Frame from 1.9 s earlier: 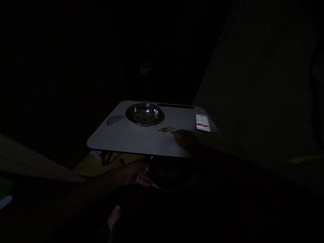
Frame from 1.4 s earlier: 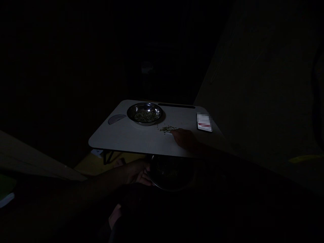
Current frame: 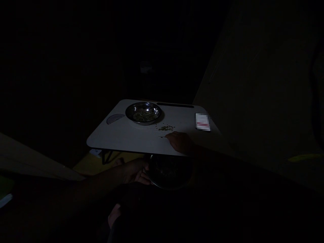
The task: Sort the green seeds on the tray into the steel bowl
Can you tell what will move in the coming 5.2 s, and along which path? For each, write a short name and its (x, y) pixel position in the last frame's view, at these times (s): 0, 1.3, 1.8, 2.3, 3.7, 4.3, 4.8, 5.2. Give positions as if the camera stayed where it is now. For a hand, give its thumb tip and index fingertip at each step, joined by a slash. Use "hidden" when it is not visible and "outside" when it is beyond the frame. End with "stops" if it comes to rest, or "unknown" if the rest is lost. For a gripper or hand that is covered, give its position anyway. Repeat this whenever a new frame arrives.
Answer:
small flat white scraper: (165, 137) (161, 153) (166, 145) (172, 136) (171, 130) (169, 132) (171, 135) (168, 133)
right hand: (171, 141)/(165, 138) (169, 158)/(162, 155) (174, 149)/(169, 146) (178, 139)/(174, 135) (178, 133)/(173, 130) (175, 136)/(170, 133) (177, 137)/(173, 134) (175, 136)/(170, 132)

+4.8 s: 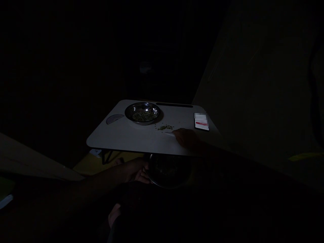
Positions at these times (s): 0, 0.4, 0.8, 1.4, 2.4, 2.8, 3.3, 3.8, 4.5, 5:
small flat white scraper: (170, 134) (168, 132) (167, 134) (164, 136) (153, 152) (155, 149) (165, 131) (171, 128) stops
right hand: (177, 137)/(173, 134) (174, 135)/(170, 132) (174, 137)/(170, 134) (171, 140)/(166, 137) (161, 156)/(155, 154) (163, 155)/(156, 152) (171, 136)/(167, 132) (176, 132)/(172, 128) stops

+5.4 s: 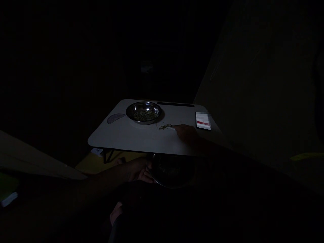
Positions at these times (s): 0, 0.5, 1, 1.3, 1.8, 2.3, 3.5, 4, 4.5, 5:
small flat white scraper: (172, 128) (171, 128) (172, 128) (172, 129) (171, 128) (172, 129) (171, 130) (170, 131) (170, 132) (169, 135)
right hand: (178, 131)/(174, 127) (177, 131)/(172, 127) (178, 130)/(173, 126) (178, 131)/(174, 126) (177, 130)/(172, 127) (178, 132)/(173, 128) (177, 132)/(172, 129) (176, 132)/(171, 129) (177, 135)/(172, 132) (176, 137)/(170, 134)

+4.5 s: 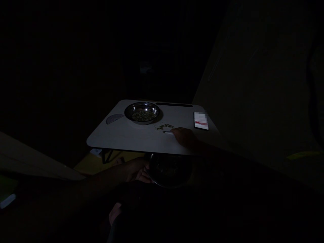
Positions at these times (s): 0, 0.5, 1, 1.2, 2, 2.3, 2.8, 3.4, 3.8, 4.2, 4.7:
small flat white scraper: (169, 132) (168, 135) (163, 139) (162, 143) (163, 150) (170, 139) (168, 134) (168, 129) (170, 128) stops
right hand: (176, 135)/(171, 132) (174, 137)/(169, 134) (172, 142)/(165, 139) (171, 146)/(164, 143) (171, 156)/(165, 152) (179, 142)/(173, 139) (175, 137)/(170, 134) (174, 133)/(170, 129) (176, 132)/(171, 128) (176, 133)/(172, 129) (178, 131)/(174, 128)

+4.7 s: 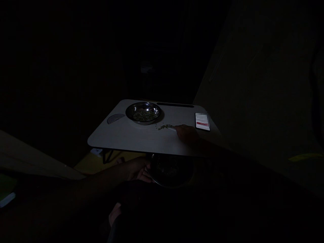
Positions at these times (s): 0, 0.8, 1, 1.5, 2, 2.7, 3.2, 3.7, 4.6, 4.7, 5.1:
small flat white scraper: (173, 129) (172, 129) (172, 129) (172, 129) (171, 128) (171, 130) (168, 131) (164, 134) (168, 137) stops
right hand: (178, 131)/(174, 128) (176, 132)/(172, 128) (178, 132)/(174, 128) (178, 131)/(174, 127) (177, 131)/(173, 127) (176, 133)/(172, 129) (174, 134)/(169, 131) (171, 137)/(166, 135) (175, 140)/(170, 137) stops

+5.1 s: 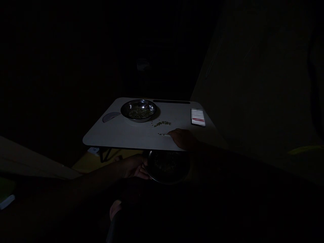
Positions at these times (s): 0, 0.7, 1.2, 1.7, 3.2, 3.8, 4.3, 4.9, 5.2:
small flat white scraper: (166, 135) (166, 139) (165, 140) (164, 146) (161, 133) (156, 144) (157, 151) (168, 135) (168, 128)
right hand: (173, 138)/(168, 135) (174, 142)/(168, 138) (175, 144)/(168, 140) (174, 151)/(167, 148) (168, 136)/(163, 133) (165, 148)/(158, 145) (166, 155)/(160, 153) (174, 138)/(170, 135) (175, 131)/(171, 128)

